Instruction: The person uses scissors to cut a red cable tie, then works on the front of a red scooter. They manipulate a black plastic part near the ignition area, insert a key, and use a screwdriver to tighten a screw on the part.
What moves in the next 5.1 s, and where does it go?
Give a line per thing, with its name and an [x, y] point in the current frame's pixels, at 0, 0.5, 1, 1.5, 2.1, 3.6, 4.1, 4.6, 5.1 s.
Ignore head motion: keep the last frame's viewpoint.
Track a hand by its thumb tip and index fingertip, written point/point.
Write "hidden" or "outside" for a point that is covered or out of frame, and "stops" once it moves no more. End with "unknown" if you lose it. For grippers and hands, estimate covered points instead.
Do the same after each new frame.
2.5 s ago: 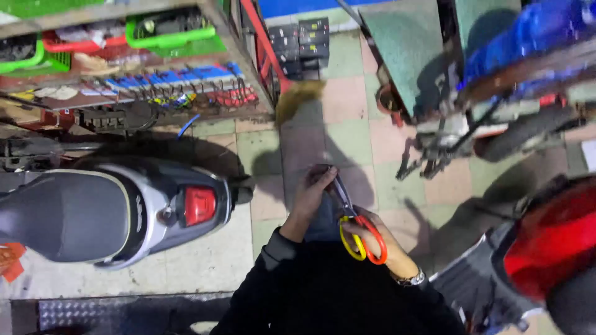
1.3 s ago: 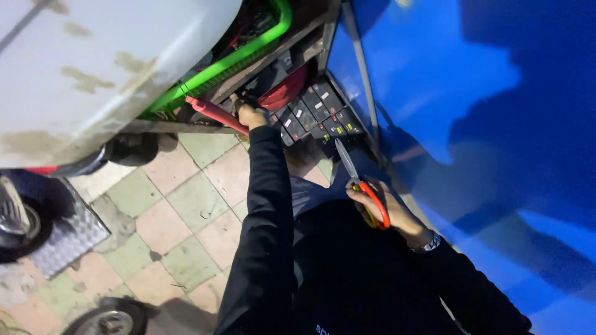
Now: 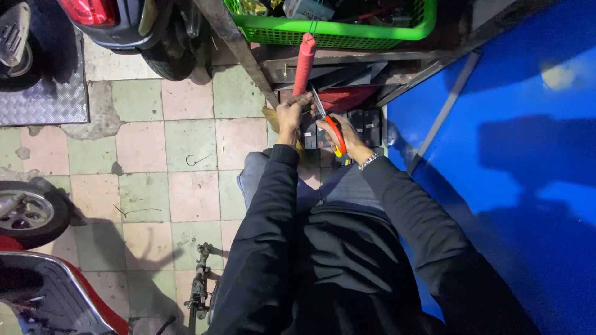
scissors with red and yellow handles: [329, 126] [331, 125] [334, 122] [320, 140] [294, 117] [341, 122] [341, 119] stops
left hand: [312, 94]/[312, 95] [312, 96]/[311, 97] [314, 84]/[310, 92] [326, 102]/[318, 100] [321, 97]/[312, 96] [326, 99]/[322, 96] [324, 99]/[320, 97] [321, 101]/[318, 97] [318, 100]/[317, 96]
right hand: [315, 121]/[321, 126] [315, 123]/[323, 124] [322, 125]/[331, 129] [315, 127]/[308, 138] [286, 112]/[302, 118] [332, 118]/[335, 126] [328, 115]/[330, 118] stops

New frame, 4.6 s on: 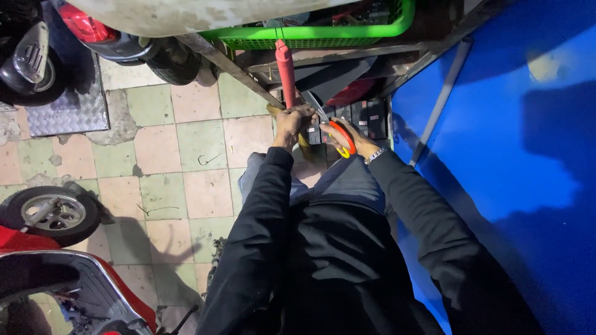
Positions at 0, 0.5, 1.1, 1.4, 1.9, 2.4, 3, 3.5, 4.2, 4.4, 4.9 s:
scissors with red and yellow handles: [333, 127] [333, 125] [333, 124] [342, 165] [172, 167] outside outside outside outside outside outside
small black rubber strip: hidden hidden [295, 121] [272, 148] [64, 203] outside outside outside outside outside outside
left hand: [315, 111]/[312, 106] [310, 111]/[309, 107] [296, 119]/[298, 115] [270, 140]/[273, 138] [60, 200]/[70, 191] outside outside outside outside outside outside
right hand: [319, 125]/[324, 127] [317, 126]/[324, 131] [316, 127]/[326, 135] [318, 168]/[330, 170] [141, 181]/[148, 175] outside outside outside outside outside outside

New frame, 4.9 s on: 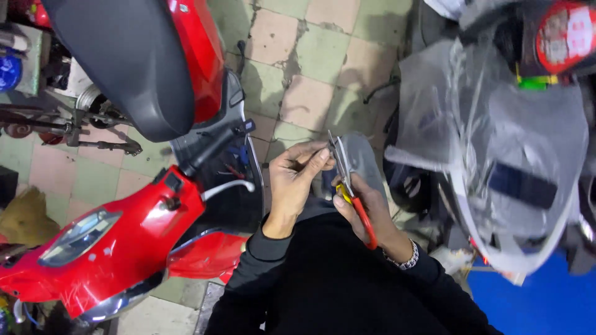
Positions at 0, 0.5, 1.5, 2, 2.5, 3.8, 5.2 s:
scissors with red and yellow handles: [351, 193] [331, 31] [107, 22] [100, 22] stops
black bar-end mirror with bracket: [244, 127] [244, 127] [244, 127] [244, 127] [240, 138] [240, 122] [206, 91]
small black rubber strip: [328, 149] [276, 1] [197, 76] hidden hidden hidden hidden
left hand: [326, 150]/[325, 141] outside [188, 64]/[191, 69] [233, 127]/[239, 130] [233, 135]/[237, 137] [252, 129]/[251, 129] [183, 102]/[192, 105]
right hand: [336, 197]/[334, 187] [310, 26]/[322, 26] [116, 21]/[83, 16] [210, 95]/[201, 98] [236, 112]/[234, 112] [225, 135]/[229, 134] [199, 101]/[194, 102]

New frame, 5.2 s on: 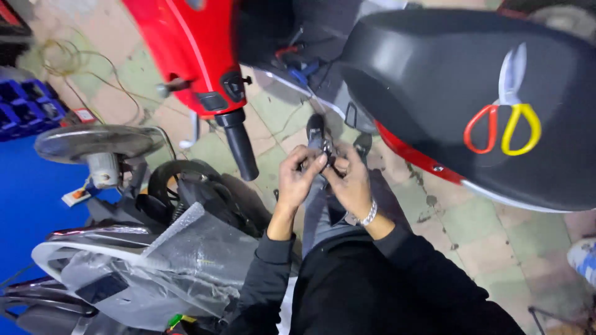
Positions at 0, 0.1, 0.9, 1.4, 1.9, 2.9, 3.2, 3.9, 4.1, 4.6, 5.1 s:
black bar-end mirror with bracket: [328, 172] [332, 201] [353, 248] [352, 265] [343, 264] [251, 246] [183, 205] [154, 218] [154, 224] [157, 222] [151, 209]
small black rubber strip: hidden hidden [314, 211] [306, 219] [295, 219] hidden hidden hidden hidden hidden hidden
left hand: [327, 156]/[322, 156] [326, 169]/[322, 166] [326, 209]/[324, 203] [317, 215]/[314, 210] [308, 214]/[305, 210] [207, 175]/[203, 190] [158, 144]/[162, 124] [161, 166]/[158, 125] [168, 177]/[156, 130] [164, 173]/[152, 124] [163, 164]/[156, 115]
right hand: [323, 160]/[333, 147] [324, 173]/[330, 159] [338, 206]/[335, 194] [333, 220]/[326, 208] [323, 223]/[316, 211] [224, 176]/[223, 152] [163, 133]/[178, 118] [150, 143]/[166, 133] [150, 147]/[167, 134] [166, 139]/[184, 122] [167, 129]/[182, 120]

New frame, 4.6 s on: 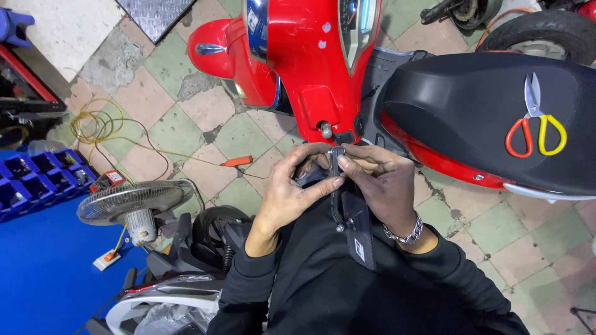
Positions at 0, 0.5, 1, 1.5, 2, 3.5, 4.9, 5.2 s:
black bar-end mirror with bracket: [352, 219] [348, 210] [341, 205] [343, 211] [347, 211] [343, 211] [339, 225] [338, 223]
left hand: [343, 183]/[330, 149] [344, 176]/[332, 142] [284, 142]/[301, 126] [311, 159]/[306, 152] [314, 162]/[316, 148] [318, 172]/[320, 151] [315, 181]/[319, 172] [314, 176]/[315, 168]
right hand: [341, 159]/[346, 146] [338, 152]/[342, 145] [342, 152]/[340, 150] [341, 158]/[336, 155] [346, 160]/[339, 158] [337, 161]/[326, 159] [332, 172]/[334, 178] [330, 166]/[333, 174]

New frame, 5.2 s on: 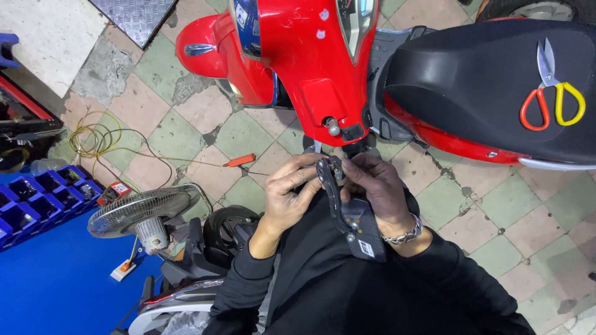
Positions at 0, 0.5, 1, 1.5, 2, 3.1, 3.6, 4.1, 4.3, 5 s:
black bar-end mirror with bracket: [356, 221] [337, 252] [413, 298] [426, 316] [368, 198] [387, 161] [389, 165] [381, 169] [378, 171] [387, 188]
left hand: [326, 175]/[326, 166] [315, 220]/[311, 212] [378, 269]/[369, 260] [393, 281]/[388, 280] [342, 193]/[341, 192] [374, 106]/[373, 105] [372, 105]/[373, 105] [350, 125]/[347, 124] [348, 109]/[348, 110] [366, 163]/[362, 160]
right hand: [341, 161]/[345, 170] [314, 220]/[319, 222] [386, 276]/[386, 273] [395, 284]/[391, 273] [352, 188]/[353, 188] [384, 146]/[385, 146] [388, 150]/[388, 150] [376, 154]/[371, 147] [370, 156]/[366, 150] [376, 171]/[371, 163]

